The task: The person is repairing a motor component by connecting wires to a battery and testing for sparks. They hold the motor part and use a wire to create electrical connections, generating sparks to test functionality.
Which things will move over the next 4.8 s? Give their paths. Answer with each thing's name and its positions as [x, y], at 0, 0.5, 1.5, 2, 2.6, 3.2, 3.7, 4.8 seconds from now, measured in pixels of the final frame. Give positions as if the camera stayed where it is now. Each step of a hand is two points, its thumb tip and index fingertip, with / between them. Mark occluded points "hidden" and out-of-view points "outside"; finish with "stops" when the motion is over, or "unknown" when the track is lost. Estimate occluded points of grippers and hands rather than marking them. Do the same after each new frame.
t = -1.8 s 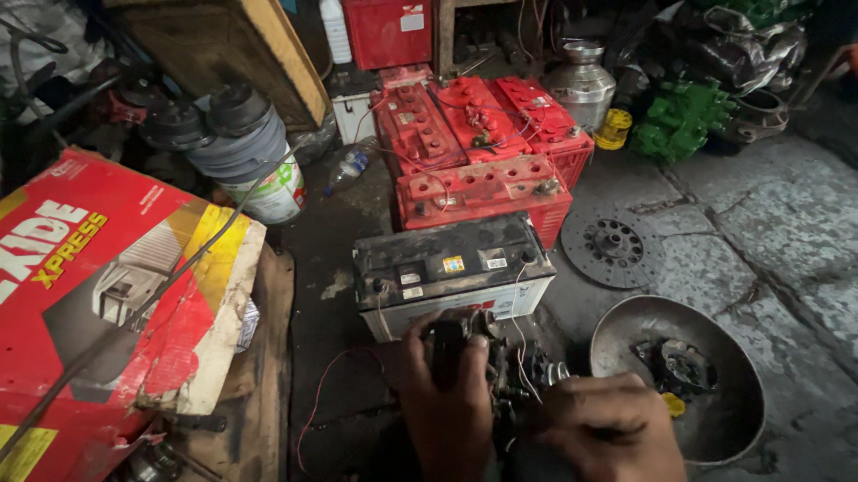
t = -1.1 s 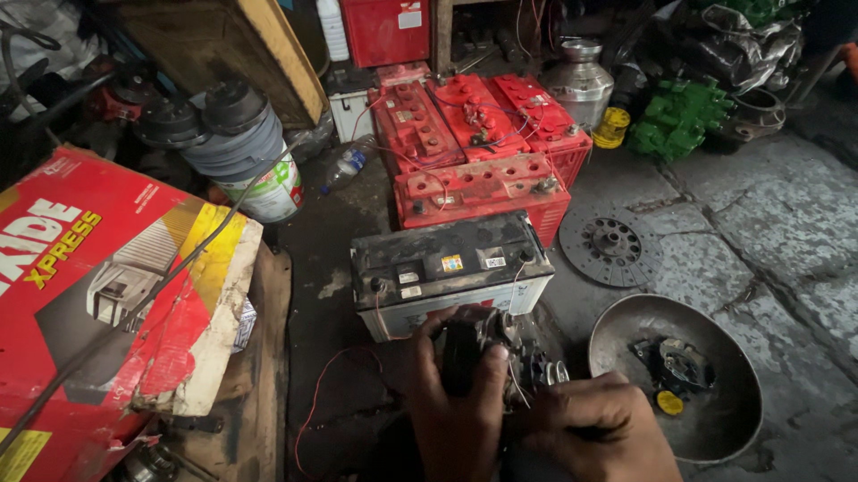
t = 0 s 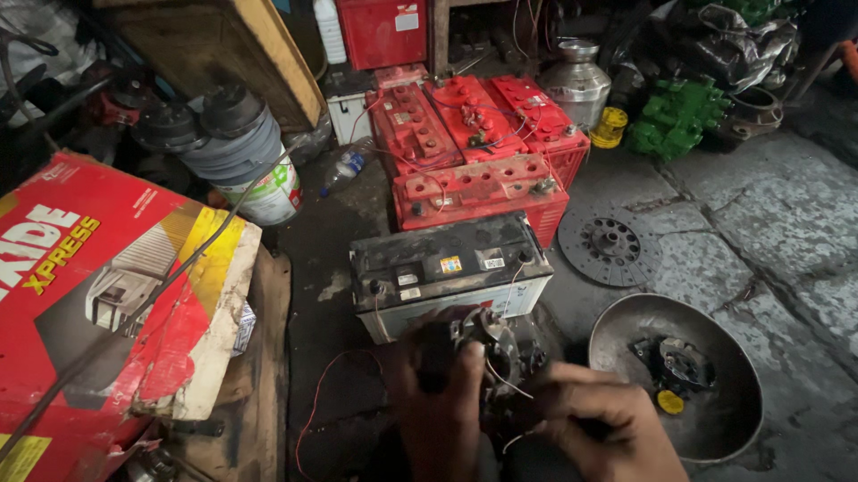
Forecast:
round metal motor part: [465, 355] [472, 358] [469, 353] [448, 349] [428, 350] [420, 346] [423, 345] [447, 350]
thin test wire with bare tip: [526, 391] [566, 329] [532, 341] [517, 367] [523, 369] [497, 384] [521, 359] [535, 353]
left hand: [472, 344]/[439, 311] [465, 353]/[441, 317] [429, 371]/[427, 308] [435, 383]/[425, 364] [429, 371]/[394, 357] [356, 360]/[383, 338] [409, 362]/[385, 343] [419, 361]/[409, 335]
right hand: [544, 425]/[535, 421] [589, 355]/[580, 322] [538, 366]/[530, 351] [531, 411]/[526, 407] [540, 451]/[568, 459] [520, 387]/[518, 374] [529, 368]/[518, 337] [547, 368]/[539, 345]

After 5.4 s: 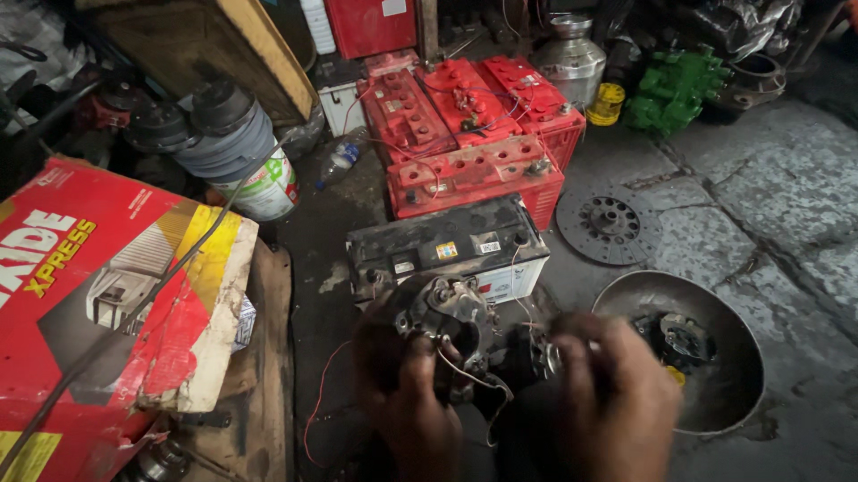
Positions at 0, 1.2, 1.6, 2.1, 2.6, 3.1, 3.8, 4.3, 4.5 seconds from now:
round metal motor part: [440, 327] [452, 328] [453, 326] [458, 331] [455, 330] [466, 331] [472, 336] [465, 336] [457, 335]
thin test wire with bare tip: [539, 332] [512, 330] [508, 344] [521, 337] [551, 320] [568, 308] [547, 308] [539, 322] [526, 331]
left hand: [424, 344]/[396, 300] [431, 348]/[397, 304] [435, 349]/[399, 299] [461, 355]/[419, 304] [453, 345]/[408, 295] [459, 346]/[417, 296] [463, 358]/[425, 300] [437, 352]/[416, 301] [430, 344]/[412, 296]
right hand: [565, 337]/[572, 321] [524, 347]/[525, 354] [520, 355]/[521, 365] [535, 344]/[537, 339] [576, 332]/[573, 332] [580, 319]/[575, 318] [562, 317]/[557, 322] [564, 327]/[557, 329] [560, 334]/[551, 332]

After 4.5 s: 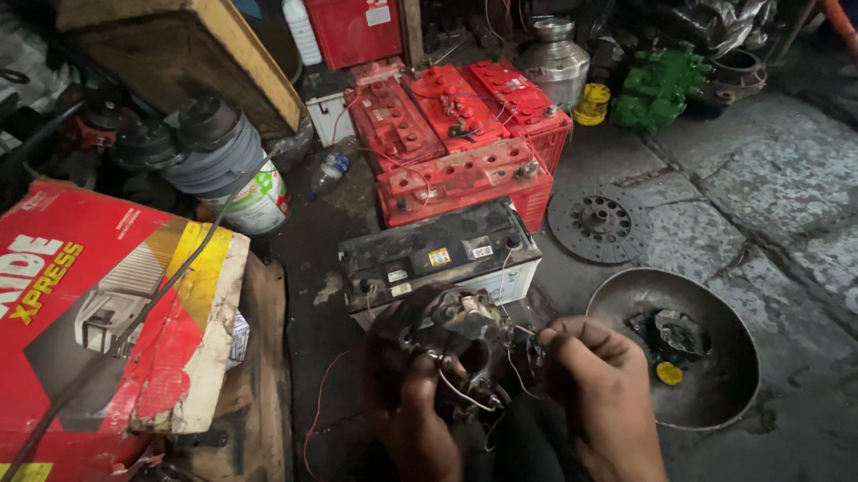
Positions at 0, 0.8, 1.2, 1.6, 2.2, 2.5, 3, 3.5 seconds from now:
round metal motor part: [453, 345] [434, 342] [428, 343] [426, 344] [425, 344] [423, 346] [450, 347] [461, 346]
thin test wire with bare tip: [523, 337] [511, 351] [516, 353] [509, 357] [508, 359] [505, 364] [516, 346] [526, 330]
left hand: [427, 357]/[407, 308] [407, 359]/[393, 317] [392, 362]/[388, 332] [385, 359]/[395, 333] [388, 358]/[398, 333] [385, 359]/[398, 335] [416, 359]/[406, 310] [427, 363]/[407, 306]
right hand: [556, 339]/[548, 337] [568, 345]/[560, 343] [537, 347]/[531, 347] [536, 357]/[530, 361] [538, 365]/[534, 368] [540, 369]/[533, 369] [535, 336]/[530, 333] [550, 330]/[544, 328]

